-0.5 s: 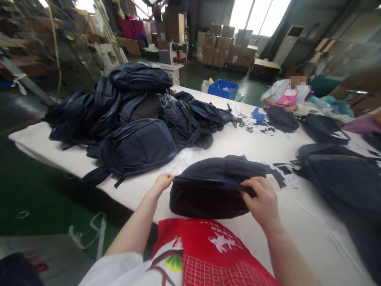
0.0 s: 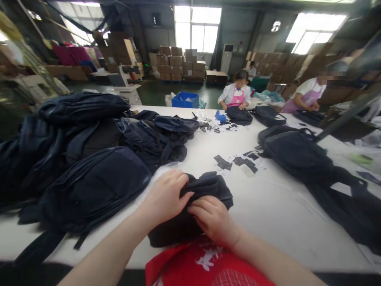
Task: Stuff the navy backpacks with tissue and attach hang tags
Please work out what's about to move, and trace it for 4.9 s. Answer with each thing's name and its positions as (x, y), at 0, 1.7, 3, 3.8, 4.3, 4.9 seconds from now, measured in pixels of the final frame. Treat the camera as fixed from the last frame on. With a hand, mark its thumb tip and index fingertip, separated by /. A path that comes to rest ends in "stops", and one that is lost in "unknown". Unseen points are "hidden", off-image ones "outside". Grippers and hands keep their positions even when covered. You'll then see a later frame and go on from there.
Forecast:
navy backpack: (190, 208) (185, 180) (167, 209) stops
bunch of black and white hang tags: (223, 163) (222, 156) (205, 191) (206, 186) (215, 168) (205, 199)
left hand: (190, 190)/(189, 184) (185, 166)/(182, 172) (198, 194)/(205, 190) (199, 193)/(193, 196) (203, 191)/(205, 198) (194, 191)/(200, 197)
right hand: (196, 215)/(187, 212) (223, 161)/(222, 163) (205, 178)/(202, 174) (212, 178)/(216, 187) (231, 156)/(227, 162) (208, 184)/(211, 186)

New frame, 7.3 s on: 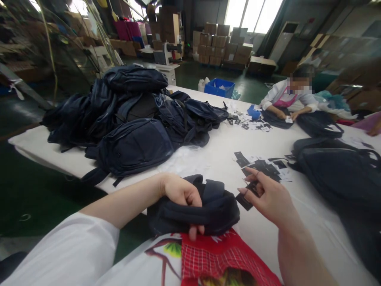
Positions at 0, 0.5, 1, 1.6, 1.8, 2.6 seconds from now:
navy backpack: (195, 208) (194, 195) (197, 194) (197, 192) (197, 192) (194, 189)
bunch of black and white hang tags: (248, 197) (227, 202) (230, 208) (215, 211) (222, 209) (223, 203)
left hand: (186, 227)/(206, 228) (224, 193)/(228, 185) (212, 187)/(200, 176) (211, 182)/(198, 174) (209, 180)/(197, 173) (195, 169)/(195, 162)
right hand: (241, 189)/(247, 172) (220, 190)/(228, 188) (225, 190)/(236, 169) (214, 210)/(220, 200) (224, 204)/(228, 201) (224, 207)/(226, 181)

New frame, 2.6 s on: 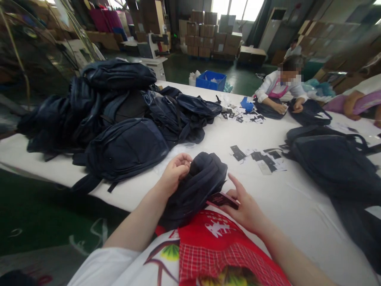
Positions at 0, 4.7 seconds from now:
navy backpack: (193, 189) (329, 157)
navy backpack: (126, 149) (185, 129)
left hand: (192, 169)/(192, 162) (181, 160)/(180, 168)

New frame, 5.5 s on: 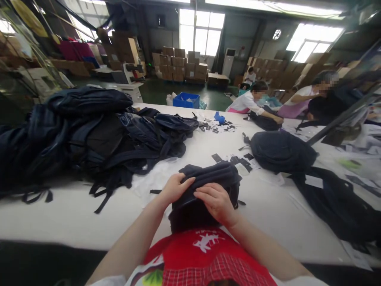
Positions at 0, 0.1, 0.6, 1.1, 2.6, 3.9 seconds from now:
navy backpack: (205, 195) (206, 195) (240, 188) (257, 193) (229, 192) (208, 184)
left hand: (196, 178)/(193, 183) (195, 176)/(193, 184) (210, 212)/(211, 197) (222, 216)/(220, 205) (214, 203)/(215, 202) (210, 168)/(212, 173)
right hand: (203, 196)/(193, 195) (207, 194)/(197, 193) (273, 178)/(277, 175) (297, 190)/(303, 187) (234, 189)/(233, 190) (222, 185)/(222, 184)

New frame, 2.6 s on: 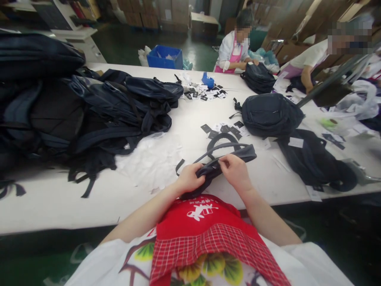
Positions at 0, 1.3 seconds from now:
navy backpack: (217, 165) (193, 162)
left hand: (202, 177)/(203, 176) (194, 144)/(198, 148)
right hand: (223, 161)/(222, 162) (209, 161)/(209, 160)

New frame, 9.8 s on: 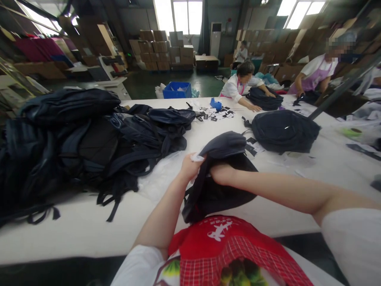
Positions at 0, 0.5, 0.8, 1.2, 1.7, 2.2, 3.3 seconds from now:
navy backpack: (219, 175) (233, 178) (226, 182) (213, 179) (193, 173) (184, 174) (213, 181)
white tissue paper: (197, 158) (235, 187) (217, 170) (199, 165) (175, 177) (191, 167) (165, 185)
left hand: (205, 157)/(199, 163) (236, 186)/(230, 193) (222, 169)/(215, 178) (207, 164)/(203, 169) (170, 181)/(175, 172) (189, 164)/(184, 168) (167, 185)/(168, 183)

